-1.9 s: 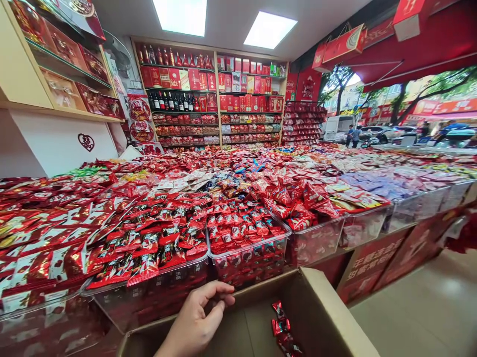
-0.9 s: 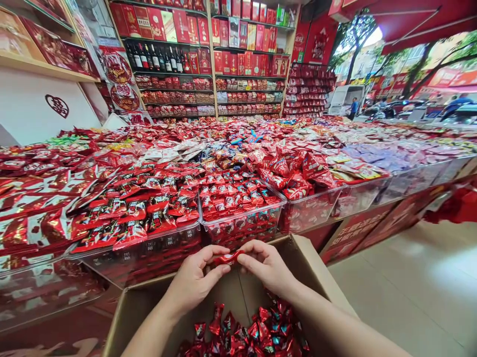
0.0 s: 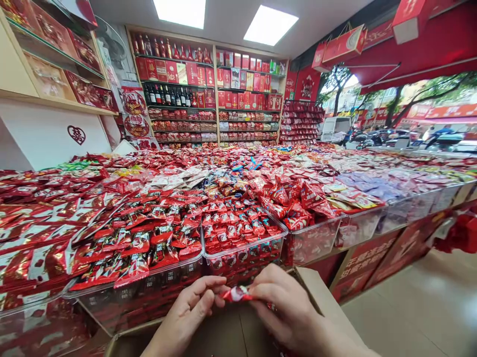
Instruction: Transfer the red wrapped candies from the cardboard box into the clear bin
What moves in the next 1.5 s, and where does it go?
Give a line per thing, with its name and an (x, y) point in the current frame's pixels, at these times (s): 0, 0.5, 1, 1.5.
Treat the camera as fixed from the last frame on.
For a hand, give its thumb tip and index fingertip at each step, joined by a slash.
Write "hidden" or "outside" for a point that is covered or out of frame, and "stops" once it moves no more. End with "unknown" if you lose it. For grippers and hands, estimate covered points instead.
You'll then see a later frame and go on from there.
left hand: (217, 293)/(227, 283) (221, 300)/(226, 290) (225, 304)/(228, 292) (224, 306)/(227, 293)
right hand: (258, 299)/(249, 297) (226, 228)/(228, 230) (225, 238)/(222, 237) (232, 245)/(225, 248)

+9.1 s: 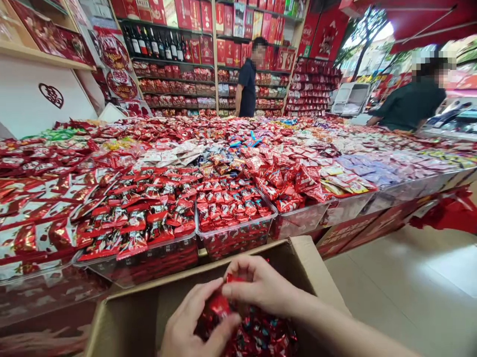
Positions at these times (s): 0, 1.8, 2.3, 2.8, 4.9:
red wrapped candy: (233, 285) (241, 242) hidden hidden hidden
red wrapped candy: (216, 310) hidden hidden (187, 293) hidden
right hand: (226, 298)/(230, 287) (256, 247)/(247, 246) (225, 210)/(227, 213) (223, 228)/(215, 230) (245, 212)/(239, 216)

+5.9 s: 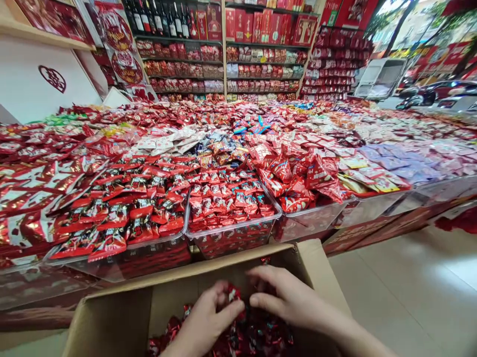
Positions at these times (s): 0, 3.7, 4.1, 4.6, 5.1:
red wrapped candy: hidden (238, 301) (227, 283) (222, 295) (215, 308)
left hand: (243, 306)/(241, 299) (235, 305)/(237, 298) (230, 294)/(230, 275) (227, 294)/(229, 303) (232, 298)/(231, 284)
right hand: (253, 303)/(246, 285) (252, 303)/(243, 280) (245, 297)/(245, 277) (252, 295)/(256, 299) (245, 297)/(252, 298)

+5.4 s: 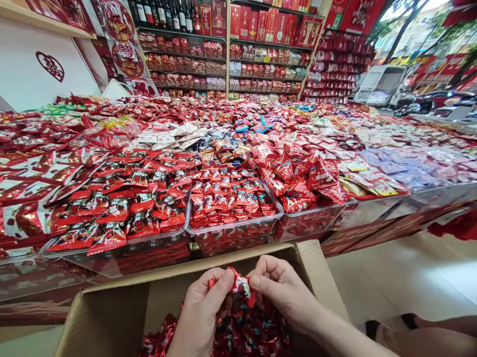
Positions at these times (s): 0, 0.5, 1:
red wrapped candy: (213, 286) (215, 302) (217, 315)
red wrapped candy: (241, 285) (231, 293) (229, 302)
left hand: (234, 270)/(233, 289) (230, 279)/(224, 304) (225, 285)/(232, 287)
right hand: (249, 277)/(257, 284) (243, 319)/(237, 308) (239, 304)/(233, 302)

